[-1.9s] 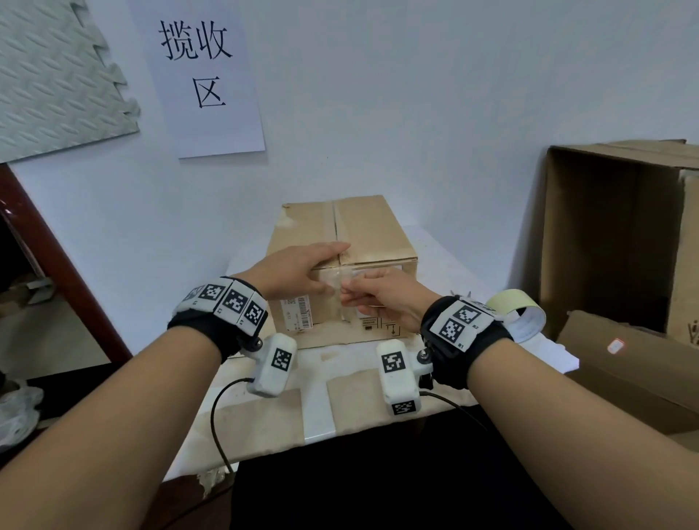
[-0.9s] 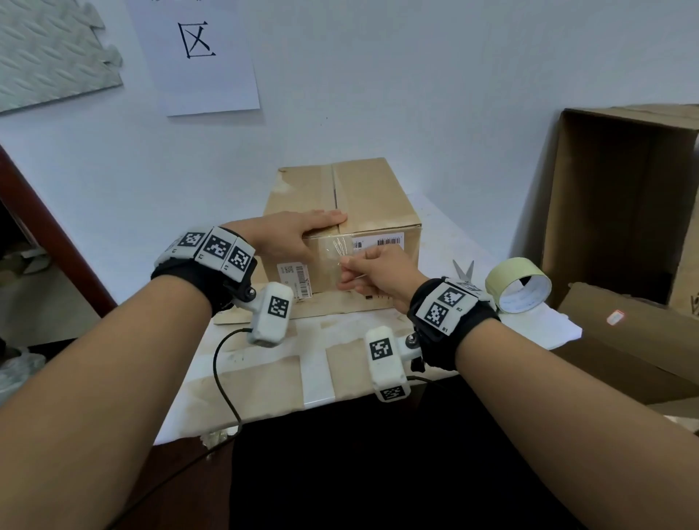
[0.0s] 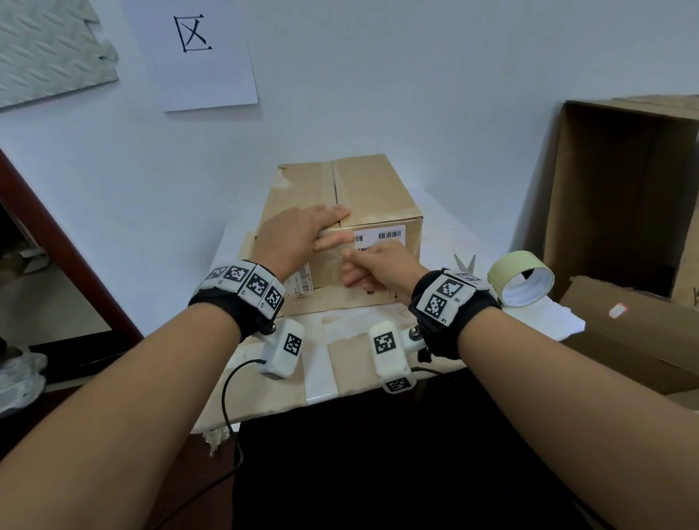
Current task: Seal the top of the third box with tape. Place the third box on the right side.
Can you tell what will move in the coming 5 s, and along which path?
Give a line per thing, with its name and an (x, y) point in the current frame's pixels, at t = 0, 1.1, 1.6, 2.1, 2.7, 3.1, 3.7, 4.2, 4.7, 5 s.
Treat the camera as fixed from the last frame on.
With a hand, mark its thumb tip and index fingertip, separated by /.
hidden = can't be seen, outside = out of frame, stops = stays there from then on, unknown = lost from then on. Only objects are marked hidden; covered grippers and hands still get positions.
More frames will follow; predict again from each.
brown PICO cardboard box: (341, 231) (341, 231) (335, 215) (338, 212) (321, 223) (302, 246) (304, 249) (297, 247) stops
left hand: (350, 235)/(348, 213) (346, 259)/(342, 202) (343, 237)/(355, 218) (291, 199)/(265, 163) (265, 205)/(242, 185) (258, 201)/(256, 212) (218, 215)/(209, 214) (259, 203)/(258, 199) (256, 217)/(262, 203) (255, 218)/(262, 202)
right hand: (343, 251)/(345, 266) (354, 243)/(347, 200) (367, 204)/(407, 173) (373, 209)/(416, 172) (396, 217)/(407, 227) (342, 211)/(370, 214) (367, 201)/(373, 191) (366, 197)/(366, 203) (281, 218)/(295, 208) (274, 218)/(281, 205)

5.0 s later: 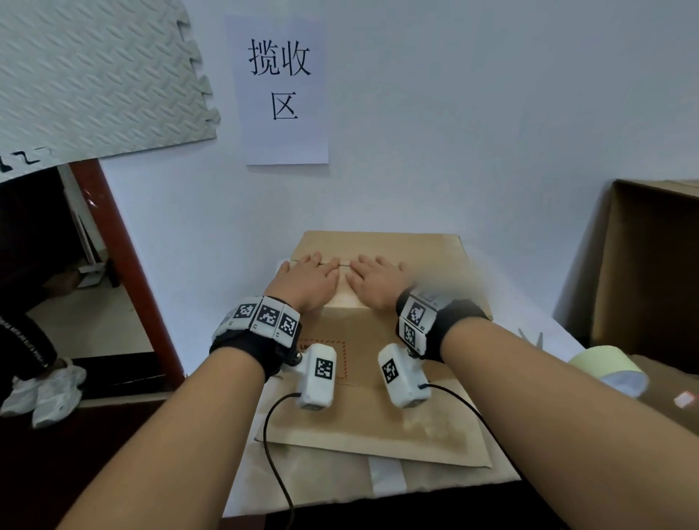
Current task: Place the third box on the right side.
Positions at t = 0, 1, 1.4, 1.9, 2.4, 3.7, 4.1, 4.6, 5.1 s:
brown PICO cardboard box: (380, 318) (380, 318) (380, 318) (380, 318) (380, 318) (378, 299) (383, 190) (393, 270) (398, 253)
left hand: (331, 270)/(334, 255) (331, 260)/(334, 250) (408, 269)/(411, 257) (395, 269)/(398, 257) (322, 261)/(323, 248) (304, 260)/(302, 273) (282, 207)/(269, 186) (277, 267)/(296, 273) (301, 222)/(312, 235)
right hand: (350, 272)/(352, 259) (433, 263)/(448, 252) (439, 263)/(443, 253) (412, 264)/(419, 262) (411, 264)/(418, 261) (445, 264)/(442, 282) (452, 207)/(447, 186) (471, 227)/(454, 265) (476, 221)/(468, 243)

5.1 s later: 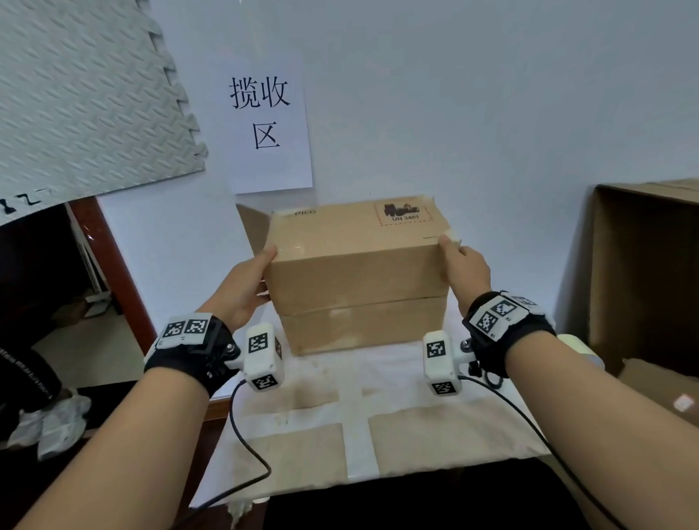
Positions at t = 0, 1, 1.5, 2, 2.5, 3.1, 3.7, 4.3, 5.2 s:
brown PICO cardboard box: (358, 274) (359, 293) (365, 304) (369, 314) (369, 303) (366, 301) (362, 298) (431, 156) (698, 410)
left hand: (276, 247)/(288, 258) (276, 292)/(279, 261) (256, 236)/(276, 250) (311, 332)/(317, 309) (317, 354)/(305, 329) (322, 348)/(312, 337) (323, 344)/(314, 334) (330, 213)/(361, 155) (486, 309)/(494, 297)
right hand: (444, 236)/(441, 257) (436, 286)/(449, 272) (465, 270)/(476, 265) (495, 236)/(499, 227) (453, 273)/(428, 268) (414, 282)/(441, 271) (421, 326)/(436, 309) (473, 234)/(492, 239) (690, 430)/outside

